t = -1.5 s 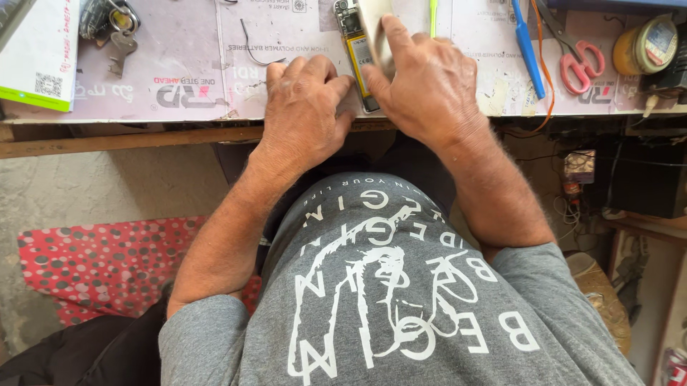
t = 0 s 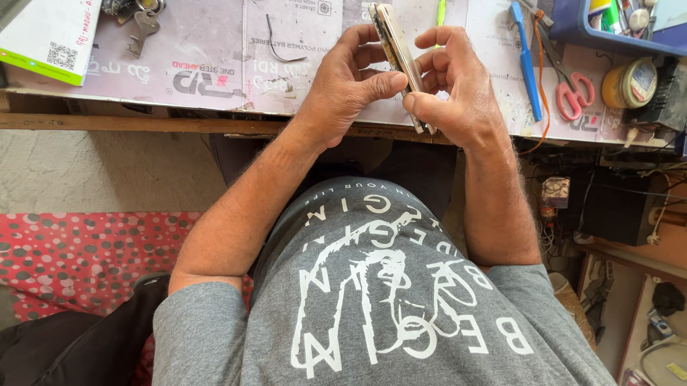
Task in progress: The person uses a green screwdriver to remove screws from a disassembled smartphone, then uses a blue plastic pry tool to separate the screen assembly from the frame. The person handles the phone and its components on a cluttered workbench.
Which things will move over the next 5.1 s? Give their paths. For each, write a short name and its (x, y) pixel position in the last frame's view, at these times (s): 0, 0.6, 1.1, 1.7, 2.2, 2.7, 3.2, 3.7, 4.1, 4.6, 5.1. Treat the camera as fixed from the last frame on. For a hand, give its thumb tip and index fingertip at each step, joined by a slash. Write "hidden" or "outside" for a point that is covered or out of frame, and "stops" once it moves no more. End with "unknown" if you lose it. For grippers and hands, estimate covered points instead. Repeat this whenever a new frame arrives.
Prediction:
white smartphone body: (397, 69) (394, 62) (403, 65) (402, 68) (402, 66) (404, 54) (395, 51) (398, 75) (394, 84) (391, 88) (390, 91)
gold phone back cover: (407, 66) (413, 63) (408, 61) (407, 66) (406, 66) (410, 54) (395, 51) (396, 80) (393, 90) (390, 93) (390, 95)
left hand: (401, 81)/(388, 31) (397, 79)/(384, 20) (409, 92)/(391, 21) (411, 99)/(391, 23) (410, 101)/(394, 19) (397, 72)/(399, 28) (382, 55)/(387, 48) (367, 84)/(361, 66) (367, 90)/(363, 69) (364, 93)/(360, 76) (374, 99)/(374, 79)
right hand: (414, 102)/(422, 39) (412, 105)/(426, 47) (410, 106)/(418, 46) (411, 115)/(412, 54) (403, 114)/(410, 53) (407, 101)/(416, 44) (405, 92)/(448, 38) (418, 95)/(432, 87) (415, 100)/(424, 83) stops

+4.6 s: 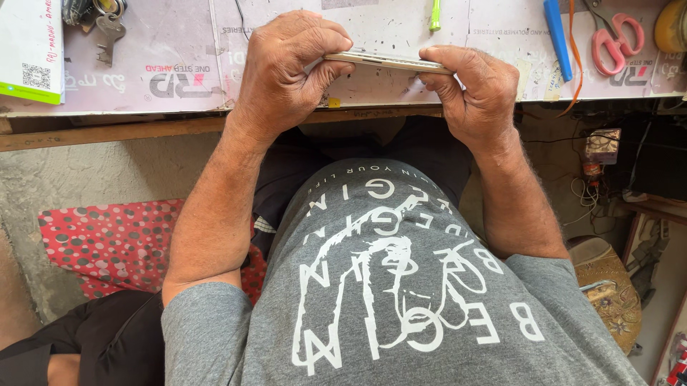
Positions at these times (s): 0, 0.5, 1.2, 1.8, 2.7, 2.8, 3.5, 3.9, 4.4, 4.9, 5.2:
white smartphone body: (388, 59) (387, 62) (391, 65) (393, 64) (362, 112) (368, 108) (385, 79) (390, 74) (405, 77) (431, 60) (417, 71)
gold phone back cover: (388, 64) (387, 68) (391, 71) (393, 68) (363, 122) (368, 119) (384, 83) (389, 77) (405, 80) (427, 67) (417, 75)
left hand: (356, 69)/(347, 50) (368, 75)/(365, 51) (386, 81)/(378, 63) (392, 78)/(380, 57) (349, 133)/(335, 111) (357, 133)/(341, 109) (375, 91)/(367, 78) (384, 78)/(372, 72) (404, 72)/(391, 76) (412, 66)/(405, 47) (416, 86)/(418, 61)
right hand: (419, 73)/(427, 53) (414, 73)/(423, 51) (400, 78)/(414, 56) (399, 78)/(413, 56) (391, 126)/(394, 103) (391, 124)/(398, 98) (397, 92)/(403, 74) (400, 77)/(408, 62) (409, 78)/(416, 64) (437, 71)/(449, 53) (416, 84)/(430, 57)

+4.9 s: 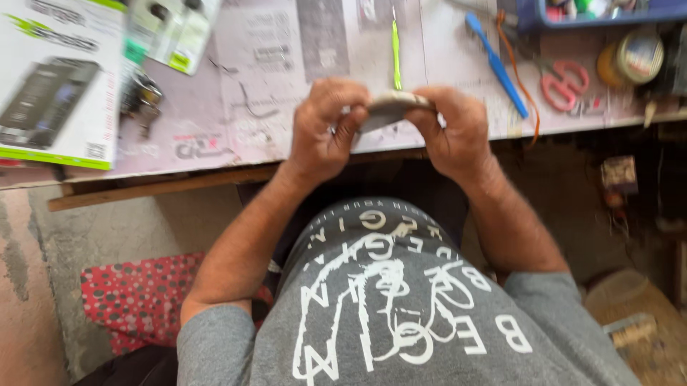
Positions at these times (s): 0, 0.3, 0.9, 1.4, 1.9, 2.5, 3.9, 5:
white smartphone body: (393, 105) (379, 114) (371, 109) (362, 115) (371, 115) (393, 118) (415, 118) (376, 100)
gold phone back cover: (391, 110) (379, 117) (371, 111) (362, 117) (372, 117) (393, 119) (414, 120) (374, 106)
left hand: (374, 111)/(367, 99) (380, 125)/(378, 107) (350, 113)/(344, 94) (359, 121)/(353, 109) (357, 116)/(354, 111) (389, 118)/(381, 113) (395, 118)/(408, 109) (358, 106)/(357, 92)
right hand: (403, 113)/(410, 99) (380, 124)/(389, 103) (378, 124)/(388, 112) (365, 124)/(371, 110) (380, 125)/(385, 108) (393, 125)/(399, 110) (411, 127)/(415, 110) (379, 109)/(384, 100)

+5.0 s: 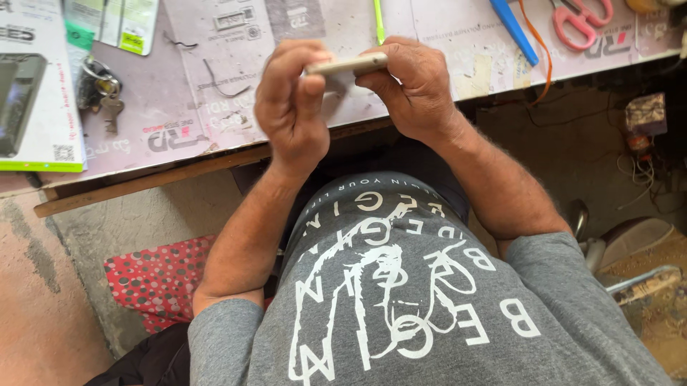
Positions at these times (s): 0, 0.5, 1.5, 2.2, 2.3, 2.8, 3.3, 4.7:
white smartphone body: (346, 71) (304, 46) (287, 70) (299, 58) (309, 52) (336, 73) (337, 72) (329, 82)
gold phone back cover: (343, 78) (302, 49) (290, 69) (310, 56) (314, 60) (334, 80) stops
left hand: (319, 84)/(320, 64) (257, 28)/(280, 18) (242, 32)/(292, 35) (256, 33)/(293, 30) (266, 41)/(282, 13) (271, 53)/(282, 27) (272, 52)/(286, 36) (300, 67)/(300, 36)
right hand: (353, 80)/(359, 68) (333, 77)/(346, 76) (306, 130)/(301, 91) (324, 111)/(321, 75) (333, 92)/(336, 45) (365, 57)/(333, 61) (359, 61)/(332, 70) (342, 100)/(337, 77)

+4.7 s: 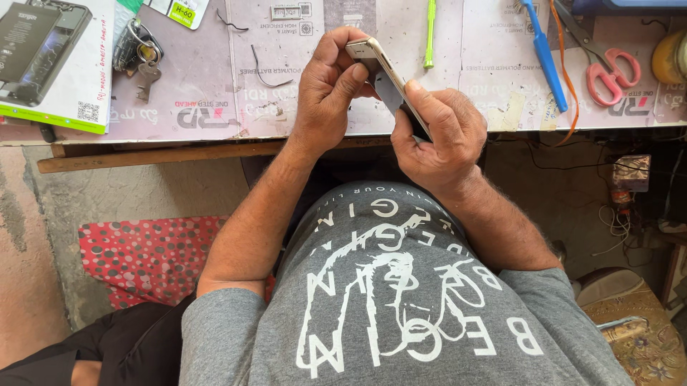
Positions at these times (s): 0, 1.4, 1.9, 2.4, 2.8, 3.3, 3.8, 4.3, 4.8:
white smartphone body: (391, 88) (277, 68) (284, 65) (320, 70) (330, 75) (329, 81) (329, 85) (331, 85) (340, 88)
small SIM card tray: (286, 12) hidden hidden (356, 29) (366, 31) (362, 50) (373, 37) (373, 42) (384, 48)
left hand: (364, 68)/(368, 39) (282, 49)/outside (298, 50)/outside (318, 45)/outside (335, 56)/outside (335, 61)/(319, 3) (339, 70)/(321, 12) (341, 70)/(323, 16) (357, 74)/(332, 20)
right hand: (399, 107)/(411, 84) (286, 3)/(293, 5) (310, 27)/(295, 14) (375, 16)/outside (382, 22)/(386, 11) (374, 71)/(379, 55) (386, 40)/(388, 29) (386, 43)/(388, 32) (389, 41)/(393, 38)

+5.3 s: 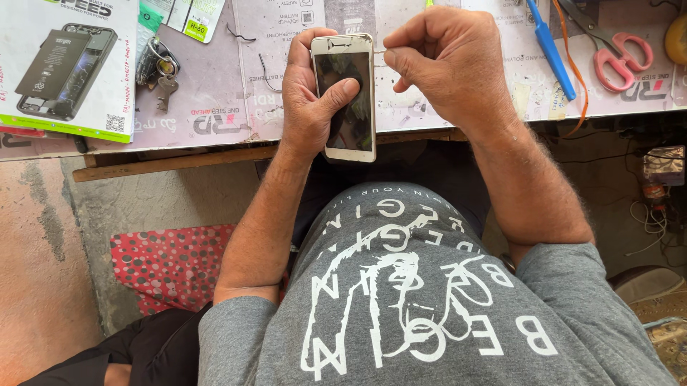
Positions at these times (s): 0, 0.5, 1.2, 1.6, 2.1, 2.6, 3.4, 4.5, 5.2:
small SIM card tray: (380, 58) (379, 56) (385, 60) (390, 57) (385, 59) (385, 59) (387, 61) (391, 65) (393, 62)
right hand: (388, 48)/(389, 42) (388, 46)/(390, 38) (394, 51)/(394, 53) (402, 46)/(403, 50) (399, 58)/(404, 45) (398, 56)/(403, 46) (398, 57)/(401, 51) (401, 60)/(405, 53) (411, 49)/(413, 46)

